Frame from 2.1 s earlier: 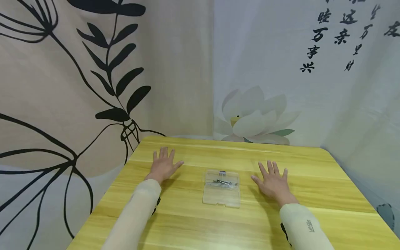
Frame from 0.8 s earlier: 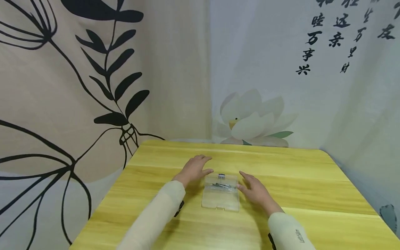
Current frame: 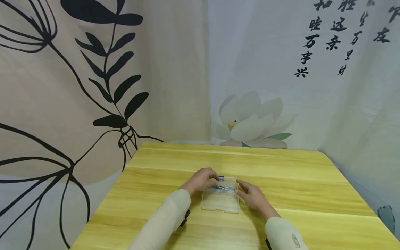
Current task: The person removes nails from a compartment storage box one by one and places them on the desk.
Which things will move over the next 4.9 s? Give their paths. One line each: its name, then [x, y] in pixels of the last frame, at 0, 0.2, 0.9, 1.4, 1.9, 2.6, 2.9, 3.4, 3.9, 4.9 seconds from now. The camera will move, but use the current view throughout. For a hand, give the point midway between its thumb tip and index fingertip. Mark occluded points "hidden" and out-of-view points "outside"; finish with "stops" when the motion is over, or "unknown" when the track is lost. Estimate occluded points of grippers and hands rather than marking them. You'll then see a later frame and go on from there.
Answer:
silver metal nail: hidden hidden hidden [225, 188] [212, 176] [188, 177] stops
left hand: [214, 181] [215, 184] [216, 187] [214, 188] [199, 177] [182, 176] [203, 177] [215, 185] [214, 188] [182, 177]

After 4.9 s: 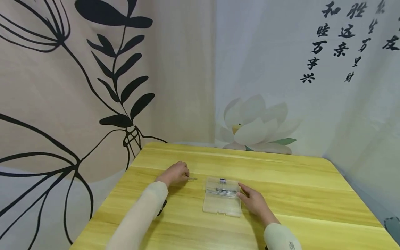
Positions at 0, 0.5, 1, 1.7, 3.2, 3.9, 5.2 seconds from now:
left hand: [185, 178] [189, 175] [213, 184] [218, 191] [202, 177] [219, 191] [181, 180]

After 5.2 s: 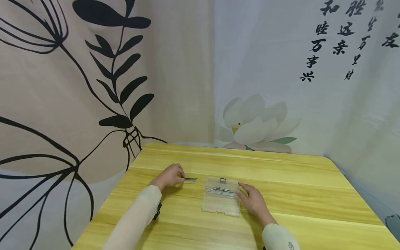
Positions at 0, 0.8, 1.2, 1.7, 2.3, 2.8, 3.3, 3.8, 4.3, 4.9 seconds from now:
silver metal nail: hidden hidden hidden hidden [217, 188] [209, 175] [190, 183] hidden hidden [185, 183]
left hand: [181, 180] [192, 176] [207, 181] [212, 188] [211, 189] [204, 177] [185, 183] [194, 178] [213, 187] [215, 188]

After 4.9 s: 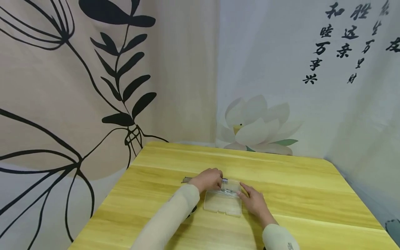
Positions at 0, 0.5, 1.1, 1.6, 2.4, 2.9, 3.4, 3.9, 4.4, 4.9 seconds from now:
silver metal nail: hidden [223, 190] [212, 180] [189, 183] hidden hidden hidden [188, 184] stops
silver metal nail: hidden hidden hidden hidden hidden [223, 190] [217, 179] [188, 185] hidden hidden
left hand: [216, 188] [215, 190] [203, 181] [181, 184] [215, 187] [215, 190] [208, 181] [183, 185] [210, 186] [211, 189]

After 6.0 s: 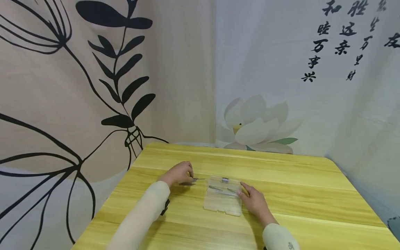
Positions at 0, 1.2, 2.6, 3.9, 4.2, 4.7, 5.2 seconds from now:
silver metal nail: [198, 178] hidden [181, 178] stops
silver metal nail: hidden hidden hidden [186, 187] [185, 184] [183, 180] [181, 176]
left hand: [190, 179] [210, 186] [229, 191] [183, 186] [194, 180] [223, 187] [218, 181]

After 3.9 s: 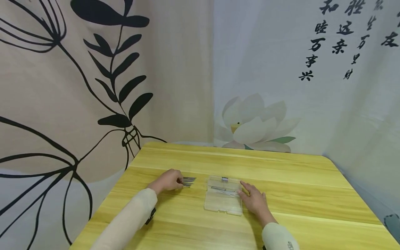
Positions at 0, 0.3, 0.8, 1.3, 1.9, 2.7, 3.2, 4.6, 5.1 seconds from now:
silver metal nail: [184, 186] [183, 184] [181, 180] [179, 176] [179, 176] [179, 176] [179, 176] [179, 176] hidden
silver metal nail: hidden hidden hidden [220, 182] [222, 173] [184, 175] hidden [179, 178] hidden
silver metal nail: hidden hidden hidden hidden hidden hidden hidden [226, 183] [214, 173]
left hand: [181, 186] [192, 180] [221, 187] [216, 180] [217, 173] [183, 177] [203, 171] [219, 182] [206, 173]

